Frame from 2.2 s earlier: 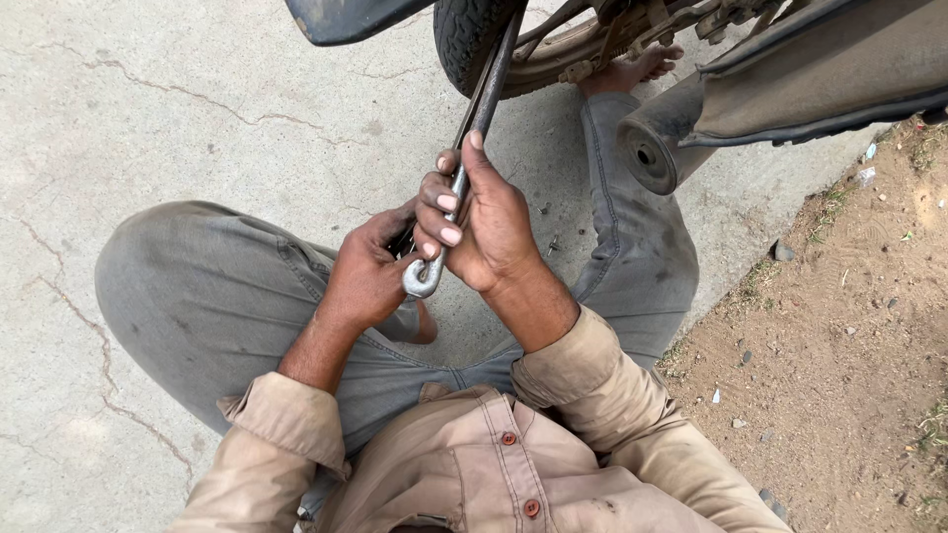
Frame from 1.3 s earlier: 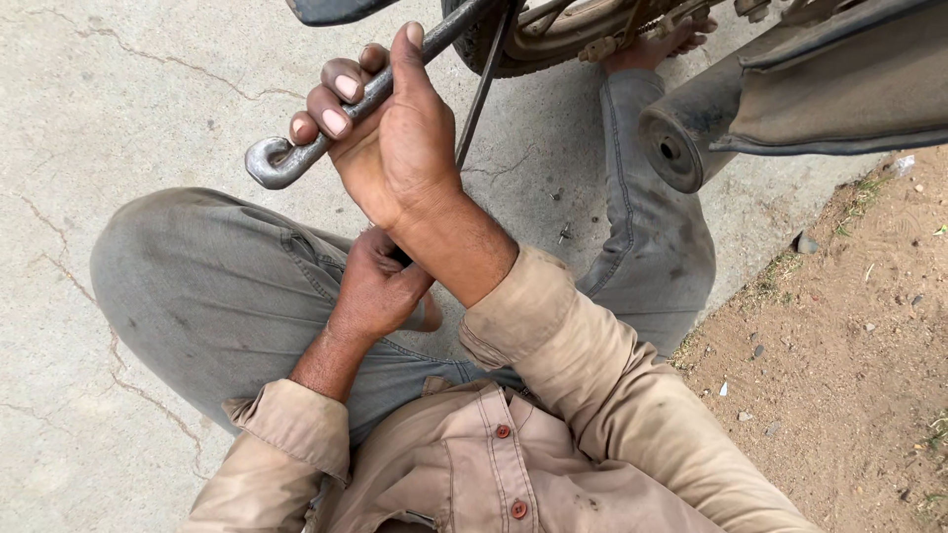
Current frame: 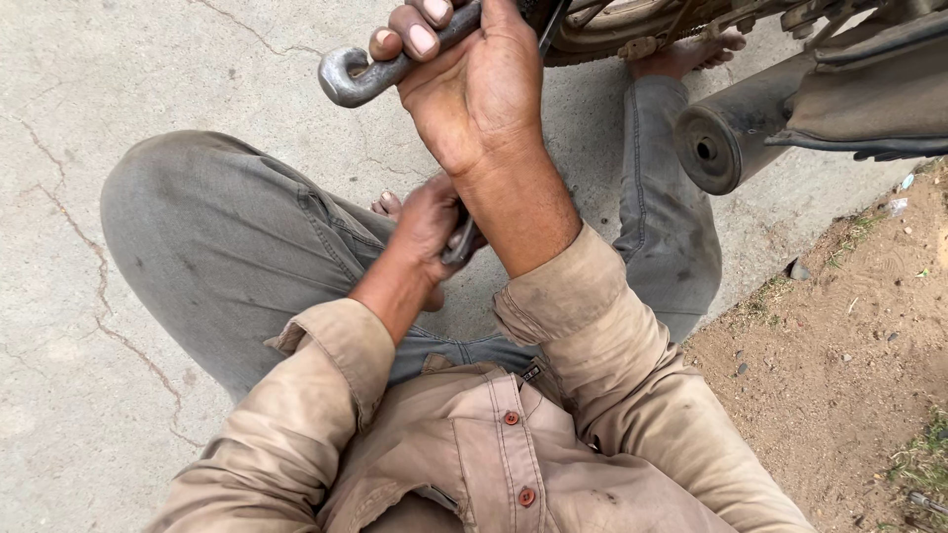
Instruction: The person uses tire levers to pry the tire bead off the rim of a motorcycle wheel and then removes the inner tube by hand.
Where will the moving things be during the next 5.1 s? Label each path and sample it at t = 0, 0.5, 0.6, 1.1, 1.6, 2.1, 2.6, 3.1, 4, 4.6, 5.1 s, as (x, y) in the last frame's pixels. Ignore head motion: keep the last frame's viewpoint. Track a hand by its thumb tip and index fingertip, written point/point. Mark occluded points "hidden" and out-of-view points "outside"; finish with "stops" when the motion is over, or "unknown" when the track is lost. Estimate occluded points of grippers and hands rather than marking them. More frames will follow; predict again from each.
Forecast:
thick steel tire lever with curled end: (447, 30) (580, 209) (558, 262) (560, 213) (571, 172) (668, 215) (564, 109) (649, 238) (607, 198) hidden hidden
thin dark tire lever with loop handle: (465, 237) (519, 150) (528, 151) (503, 166) (535, 178) (519, 157) (536, 125) (534, 137) (537, 140) (610, 167) (595, 138)
motorcycle rear wheel with tire: (607, 24) (607, 24) (607, 24) (607, 24) (601, 77) (584, 65) outside outside (541, 27) (546, 79) (577, 48)
left hand: (472, 173)/(494, 180) (523, 195)/(522, 184) (533, 200)/(528, 174) (513, 212)/(508, 178) (555, 222)/(550, 188) (522, 218)/(522, 205) (538, 160)/(549, 169) (533, 160)/(551, 173) (579, 199)/(555, 181) (692, 289)/(590, 176) (656, 262)/(558, 170)
right hand: outside/(461, 3) (581, 240)/(554, 243) (554, 269)/(534, 273) (576, 285)/(584, 256) (584, 232)/(589, 208) (658, 329)/(679, 291) (578, 230)/(592, 201) (627, 405)/(649, 365) (613, 262)/(620, 242) (642, 204)/(648, 188) (727, 135)/(725, 134)

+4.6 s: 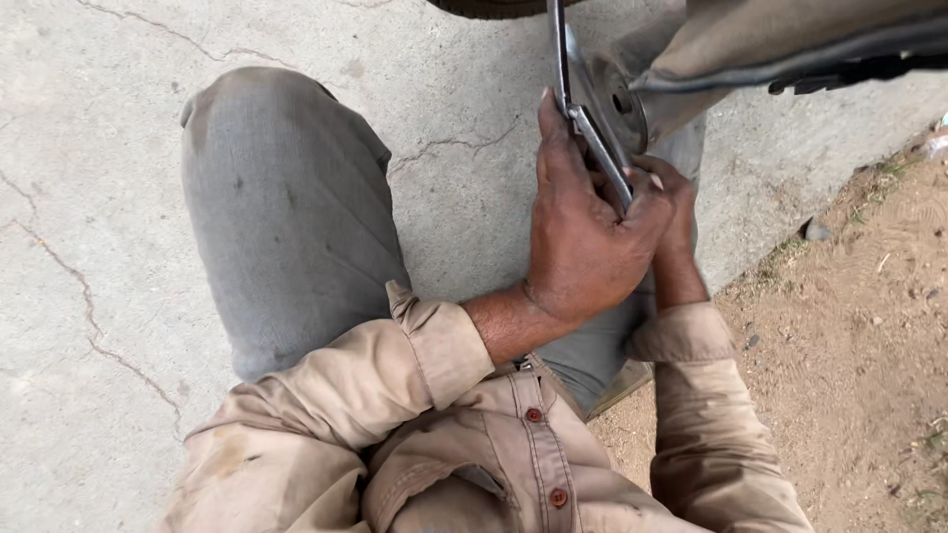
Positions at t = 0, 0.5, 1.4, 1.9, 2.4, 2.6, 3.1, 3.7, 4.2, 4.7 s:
thick steel tire lever with curled end: hidden hidden (613, 148) (646, 141) (647, 116) (631, 102) (624, 91) (619, 87) (614, 91) (618, 72)
thin dark tire lever with loop handle: (563, 81) (554, 69) (566, 116) (564, 124) (587, 110) (590, 104) (577, 101) (547, 102) (557, 100) (553, 80)
motorcycle rear wheel with tire: (496, 7) outside stops
left hand: (654, 190)/(548, 96) (626, 183)/(526, 107) (626, 193)/(543, 110) (601, 229)/(547, 117) (630, 197)/(575, 107) (633, 188)/(579, 106) (620, 176)/(567, 83) (571, 192)/(543, 134) (589, 191)/(559, 137) (592, 163)/(557, 114)
right hand: (631, 172)/(636, 157) (714, 108)/(712, 108) (640, 222)/(615, 213) (676, 192)/(636, 179) (678, 142)/(633, 133) (638, 142)/(615, 122) (620, 114)/(628, 132) (617, 125)/(627, 153) (617, 128)/(623, 153) (621, 117)/(627, 103)

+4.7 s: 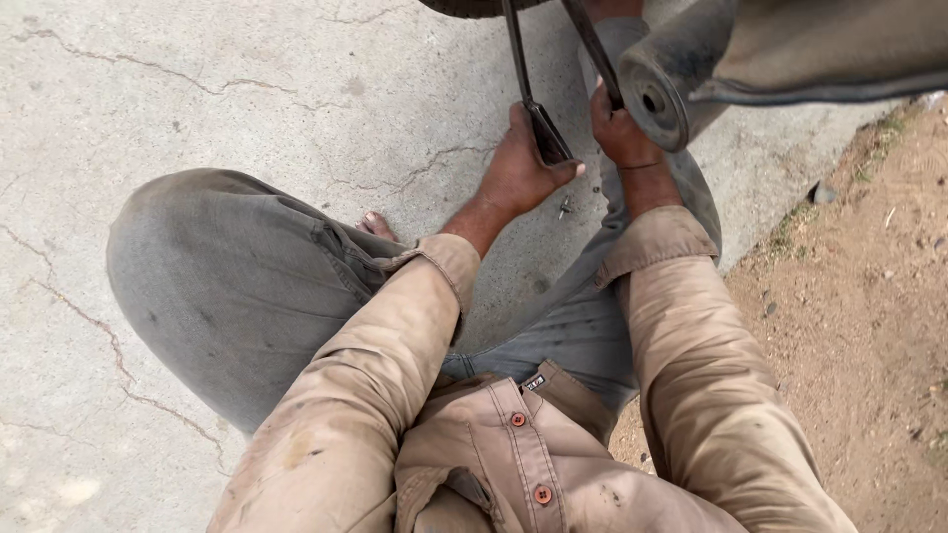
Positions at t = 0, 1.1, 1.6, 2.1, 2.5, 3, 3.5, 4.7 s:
thick steel tire lever with curled end: (594, 47) (572, 127) (551, 222) (546, 77) (507, 204) (451, 270) (437, 151) (469, 60)
thin dark tire lever with loop handle: (523, 81) outside (529, 27) (544, 10) (558, 31) (552, 46) (569, 52) hidden
motorcycle rear wheel with tire: (481, 7) (481, 7) (481, 7) (481, 7) outside outside outside outside
left hand: (580, 166)/(534, 117) (590, 59)/(553, 47) (603, 102)/(546, 85) (617, 115)/(571, 107) (513, 178)/(448, 145) (465, 298)/(459, 279) (394, 277)/(393, 217) (483, 145)/(454, 103)
right hand: (604, 97)/(608, 80) (597, 238)/(606, 249) (538, 254)/(530, 265) (611, 129)/(581, 110) (652, 86)/(620, 71) (680, 89)/(656, 55) (720, 120)/(689, 73) unknown

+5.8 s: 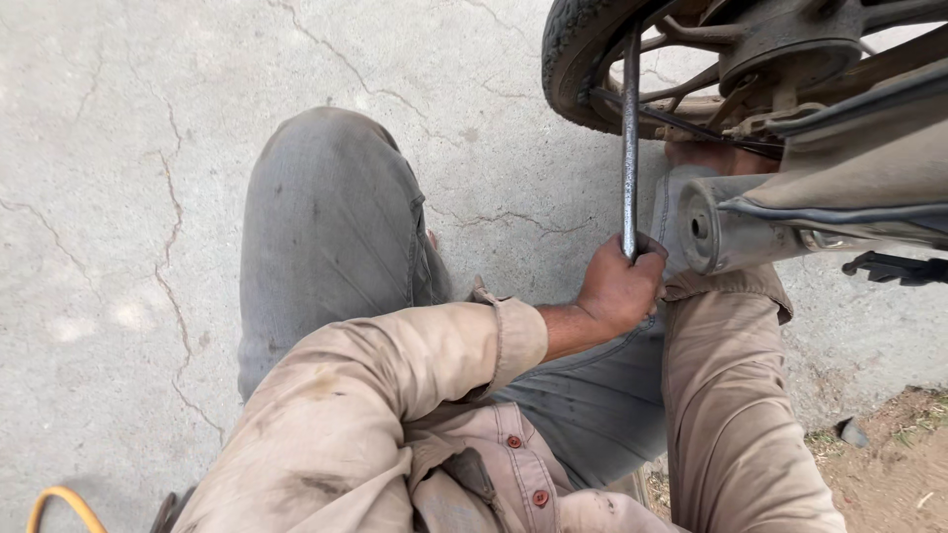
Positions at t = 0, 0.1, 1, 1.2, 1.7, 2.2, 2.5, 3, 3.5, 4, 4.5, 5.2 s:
thick steel tire lever with curled end: (630, 148) (637, 141) (635, 78) (625, 83) (657, 99) (627, 106) (641, 178) (558, 148) (527, 83) (571, 112) (627, 152) (669, 120)
thin dark tire lever with loop handle: hidden hidden hidden hidden hidden hidden (699, 151) (686, 155) (692, 158) (687, 161) (686, 148) (702, 125)
left hand: (657, 251)/(663, 254) (660, 249)/(662, 251) (644, 132)/(636, 138) (617, 136)/(612, 143) (666, 179)/(660, 185) (549, 183)/(538, 183) (580, 260)/(572, 245) (506, 250)/(498, 239) (488, 124)/(485, 119) (551, 175)/(546, 155) (661, 242)/(657, 263) (681, 179)/(676, 185)

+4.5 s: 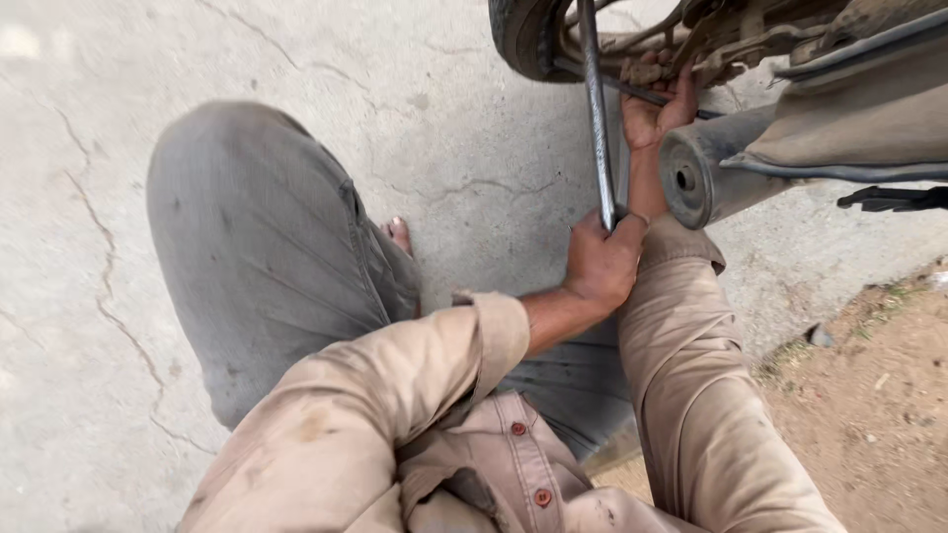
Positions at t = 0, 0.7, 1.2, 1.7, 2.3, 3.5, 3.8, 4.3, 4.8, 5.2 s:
thick steel tire lever with curled end: (597, 118) (629, 66) (600, 70) (599, 79) (625, 90) (608, 109) (630, 51) (667, 21) (623, 125) (618, 103)
thin dark tire lever with loop handle: (649, 95) (664, 70) (624, 46) hidden hidden hidden hidden hidden hidden hidden
left hand: (642, 213)/(639, 234) (647, 130)/(642, 136) (631, 118)/(610, 121) (631, 113)/(606, 122) (628, 116)/(615, 118) (571, 205)/(565, 150) (576, 142)/(577, 71) (617, 104)/(614, 38) (626, 233)/(622, 226) (626, 202)/(609, 177)
right hand: (695, 68)/(689, 53) (713, 36)/(700, 18) (680, 52)/(666, 36) (698, 140)/(695, 115) (704, 181)/(698, 176) (672, 31)/(601, 47) outside unknown

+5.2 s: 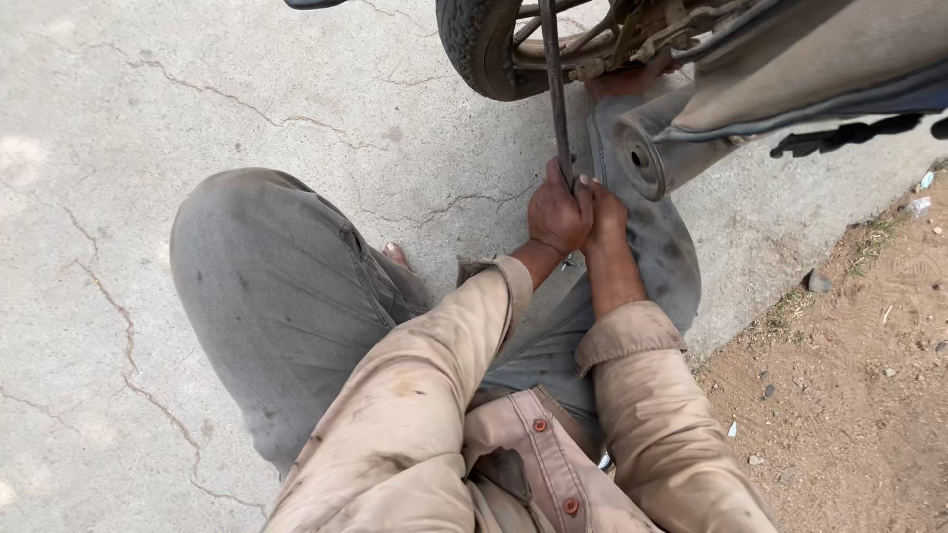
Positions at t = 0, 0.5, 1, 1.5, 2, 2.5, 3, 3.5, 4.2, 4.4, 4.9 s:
thick steel tire lever with curled end: (555, 92) (580, 72) (540, 74) (551, 81) (541, 73) (534, 49) (570, 82) (538, 146) (524, 138) (516, 124) (519, 94)
thin dark tire lever with loop handle: hidden hidden hidden hidden hidden (716, 222) (741, 249) (739, 265) (736, 296) stops
left hand: (584, 180)/(564, 160) (593, 118)/(576, 131) (538, 111)/(533, 130) (530, 126)/(521, 137) (511, 117)/(500, 108) (493, 101)/(468, 74) (558, 158)/(558, 160) (515, 206)/(502, 219) (504, 254)/(478, 273) (502, 230)/(469, 259) (511, 154)/(505, 181)
right hand: (593, 183)/(580, 182) (616, 155)/(603, 156) (609, 155)/(595, 158) (591, 152)/(585, 157) (563, 98)/(572, 60) (645, 163)/(651, 152) (701, 216)/(699, 212) (660, 200)/(672, 190) (534, 95)/(569, 59) (623, 14)/outside outside

